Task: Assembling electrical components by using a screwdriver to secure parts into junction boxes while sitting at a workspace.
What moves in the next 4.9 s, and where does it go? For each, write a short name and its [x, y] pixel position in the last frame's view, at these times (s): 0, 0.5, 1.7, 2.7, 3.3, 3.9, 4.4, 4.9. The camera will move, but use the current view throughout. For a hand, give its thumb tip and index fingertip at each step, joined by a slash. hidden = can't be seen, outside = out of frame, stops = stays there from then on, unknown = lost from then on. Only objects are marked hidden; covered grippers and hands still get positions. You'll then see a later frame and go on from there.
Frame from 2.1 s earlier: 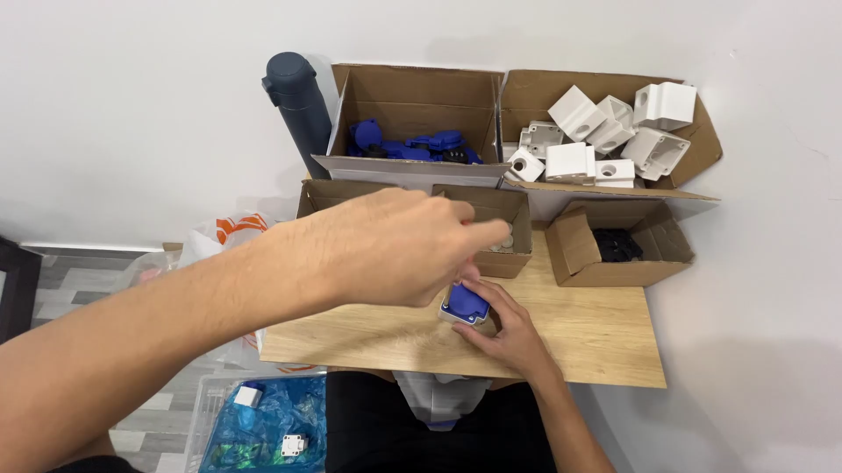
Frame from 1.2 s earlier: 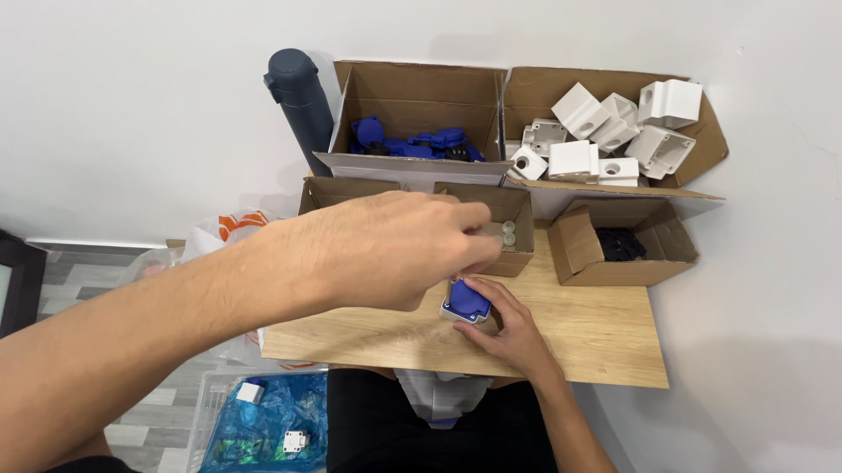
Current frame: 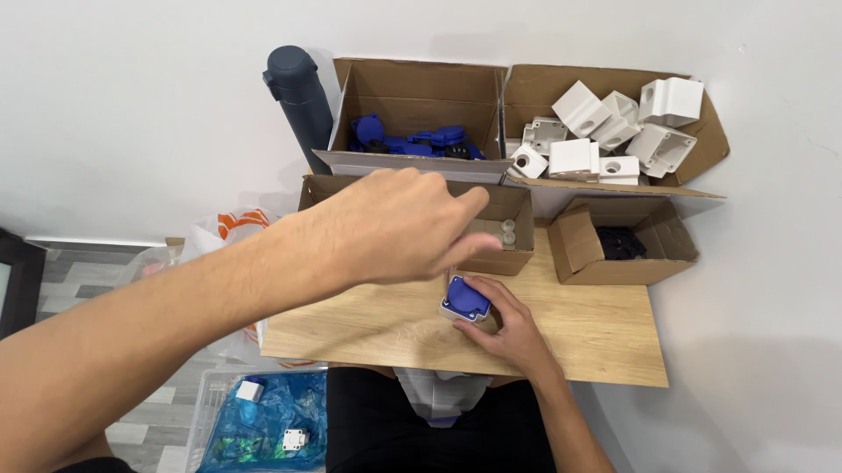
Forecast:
orange-handled screwdriver: hidden hidden [449, 263] hidden hidden [465, 278] [452, 251] [452, 229]
left hand: [494, 243]/[450, 221] [415, 253]/[448, 276] [484, 235]/[451, 221] [485, 260]/[479, 233] [513, 268]/[466, 216] [426, 268]/[462, 289] [471, 245]/[478, 243] [499, 206]/[497, 210]

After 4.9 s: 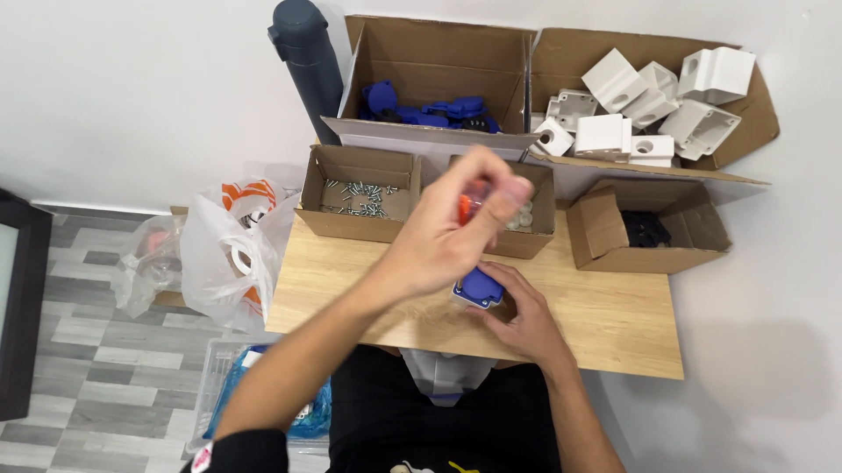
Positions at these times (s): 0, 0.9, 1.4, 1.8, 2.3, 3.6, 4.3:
orange-handled screwdriver: [467, 214] [493, 271] [390, 268] [375, 282] [375, 274] stops
assembled white socket box with blue lid: [480, 288] [482, 303] [480, 299] [491, 306] [491, 306] [204, 325] [301, 370]
left hand: [522, 191]/[518, 194] [553, 265]/[502, 285] [406, 291]/[418, 287] [442, 315]/[437, 302] [449, 318]/[454, 275] [230, 342]/[172, 331] [280, 381]/[264, 389]
right hand: [467, 309]/[478, 265] [476, 334]/[484, 296] [474, 327]/[488, 270] [482, 331]/[492, 282] [480, 329]/[494, 289] [474, 312]/[486, 276] [473, 296]/[482, 274]

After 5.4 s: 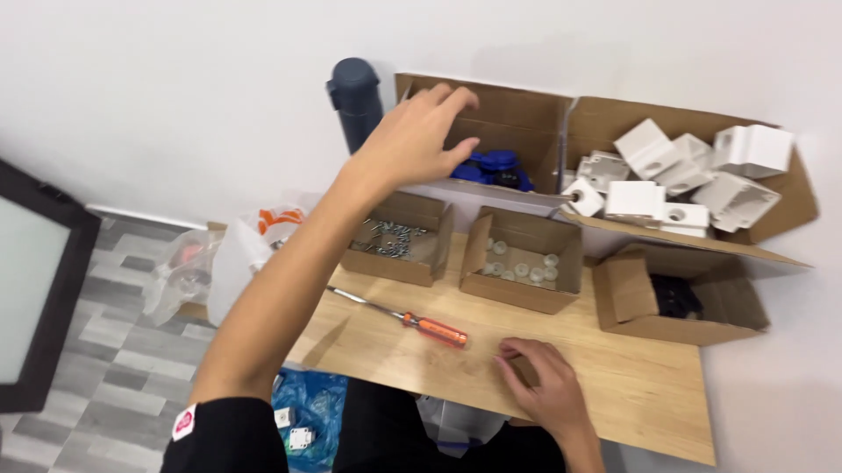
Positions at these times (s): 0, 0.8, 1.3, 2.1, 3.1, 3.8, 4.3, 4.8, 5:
blue socket cover with black insert: hidden hidden [493, 127] [527, 352] [533, 365] [535, 363] [529, 361] stops
black square gasket: hidden hidden hidden hidden [696, 300] [541, 356] [531, 361] stops
left hand: [474, 142]/[472, 108] [421, 140]/[416, 139] [473, 132]/[511, 115] [508, 364]/[527, 348] [509, 376]/[528, 371] [522, 391]/[528, 334] [521, 390]/[523, 336] stops
right hand: [498, 361]/[502, 347] [499, 356]/[502, 346] [503, 355]/[505, 347] [688, 279]/[685, 277] [714, 305]/[728, 300] [562, 371]/[558, 361] [548, 375]/[544, 365] [552, 372]/[540, 365] [538, 380]/[539, 364]

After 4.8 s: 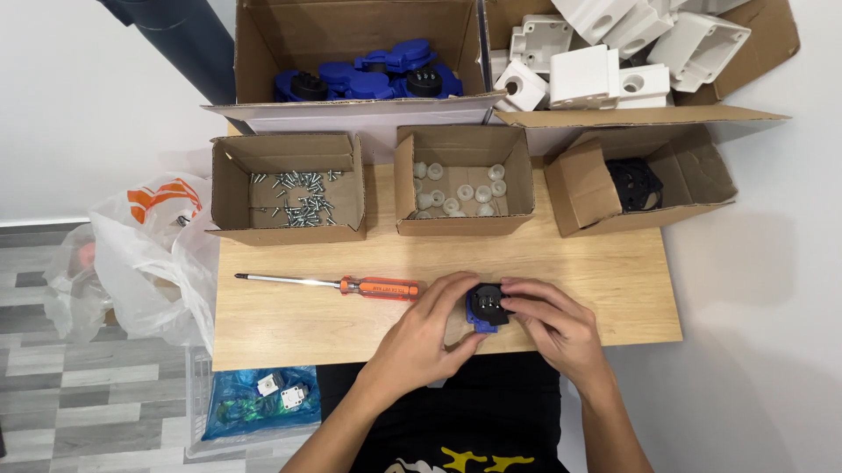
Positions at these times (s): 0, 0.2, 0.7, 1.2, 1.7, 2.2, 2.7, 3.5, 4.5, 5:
blue socket cover with black insert: [485, 307] [484, 308] [486, 308] [493, 305] [496, 301] [494, 298] [494, 295] [491, 298] [497, 303] [505, 308]
black square gasket: [489, 304] [488, 304] [489, 306] [495, 303] [497, 299] [496, 295] [494, 292] [491, 295] [497, 305] [505, 310]
left hand: [483, 335]/[478, 279] [482, 334]/[478, 280] [486, 334]/[482, 288] [492, 345]/[491, 306] [492, 329]/[496, 303] [492, 322]/[497, 300] [487, 319]/[490, 303] [474, 312]/[490, 317] [493, 327]/[486, 316] [500, 326]/[493, 317]
right hand: [515, 306]/[501, 302] [502, 318]/[500, 302] [492, 336]/[500, 318] [490, 341]/[504, 315] [502, 328]/[506, 304] [512, 316]/[508, 311] [510, 306]/[505, 309] [510, 307]/[504, 314] [521, 299]/[514, 281] [521, 305]/[519, 294]

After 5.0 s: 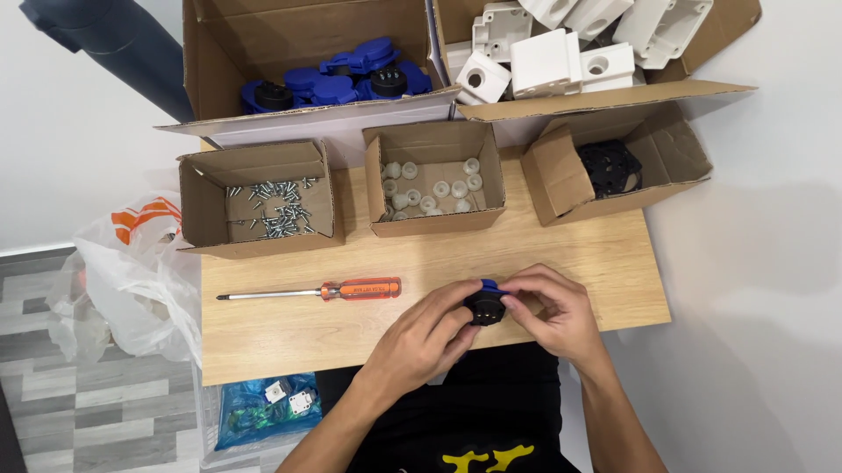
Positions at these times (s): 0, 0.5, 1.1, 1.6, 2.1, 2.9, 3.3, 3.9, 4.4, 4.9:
blue socket cover with black insert: [484, 304] [489, 316] [493, 320] [505, 297] [513, 283] [510, 281] [508, 279] [512, 318] [453, 335] [444, 335]
black square gasket: [484, 306] [489, 318] [493, 323] [505, 298] [515, 284] [510, 283] [507, 281] [512, 316] hidden hidden
white junction box base: [549, 7] [549, 7] [549, 7] [549, 7] outside [449, 302] [438, 333] [447, 334] [440, 335] [436, 336]
left hand: [478, 323]/[470, 314] [482, 323]/[488, 295] [480, 310]/[497, 302] [504, 283]/[515, 272] outside [461, 344]/[443, 283] [463, 359]/[420, 319] [458, 357]/[423, 315] [458, 354]/[422, 307] [457, 359]/[424, 302]
right hand: [502, 299]/[498, 288] [503, 307]/[501, 298] [505, 308]/[505, 301] [497, 332]/[504, 266] [505, 312]/[517, 259] [504, 308]/[516, 259] [507, 308]/[522, 261] [512, 363]/[521, 289] [457, 369]/[447, 312] [447, 367]/[433, 323]

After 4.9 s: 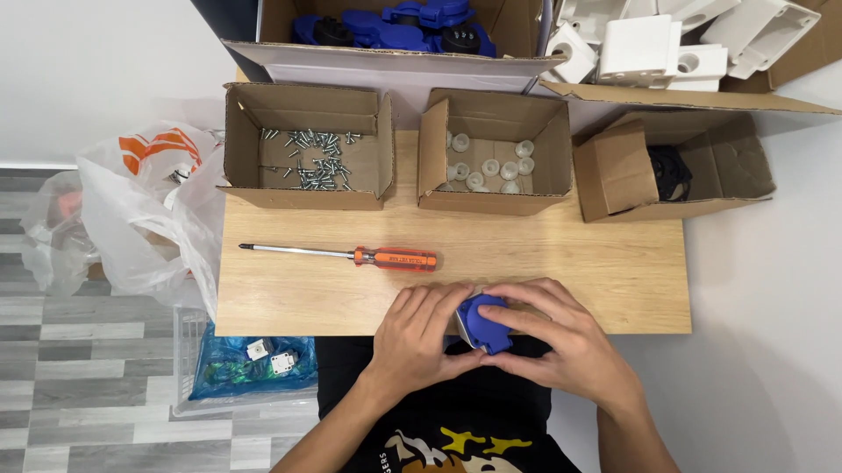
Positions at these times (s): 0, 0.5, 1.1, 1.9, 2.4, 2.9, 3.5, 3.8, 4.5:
blue socket cover with black insert: [485, 322] [488, 315] [494, 285] [506, 278] [514, 270] [513, 278] [517, 286] [524, 289] [528, 290]
white junction box base: [474, 322] [478, 317] [487, 287] [500, 281] [506, 273] [503, 280] [503, 286] [508, 289] [511, 291]
small translucent white plug: hidden hidden hidden [528, 234] [462, 303] [472, 285] [470, 287] [476, 292] [483, 298]
left hand: [493, 347]/[467, 286] [487, 338]/[474, 285] [518, 167]/[527, 161] [531, 247]/[540, 228] [464, 312]/[471, 295] [470, 293]/[476, 275] [477, 292]/[477, 276] [482, 297]/[480, 280] [486, 307]/[484, 285]
right hand: [485, 354]/[481, 309] [479, 359]/[486, 304] [486, 320]/[499, 269] [494, 306]/[517, 255] [493, 311]/[536, 256] [497, 312]/[516, 250] [501, 313]/[519, 258] [505, 320]/[524, 260] [510, 322]/[529, 261]

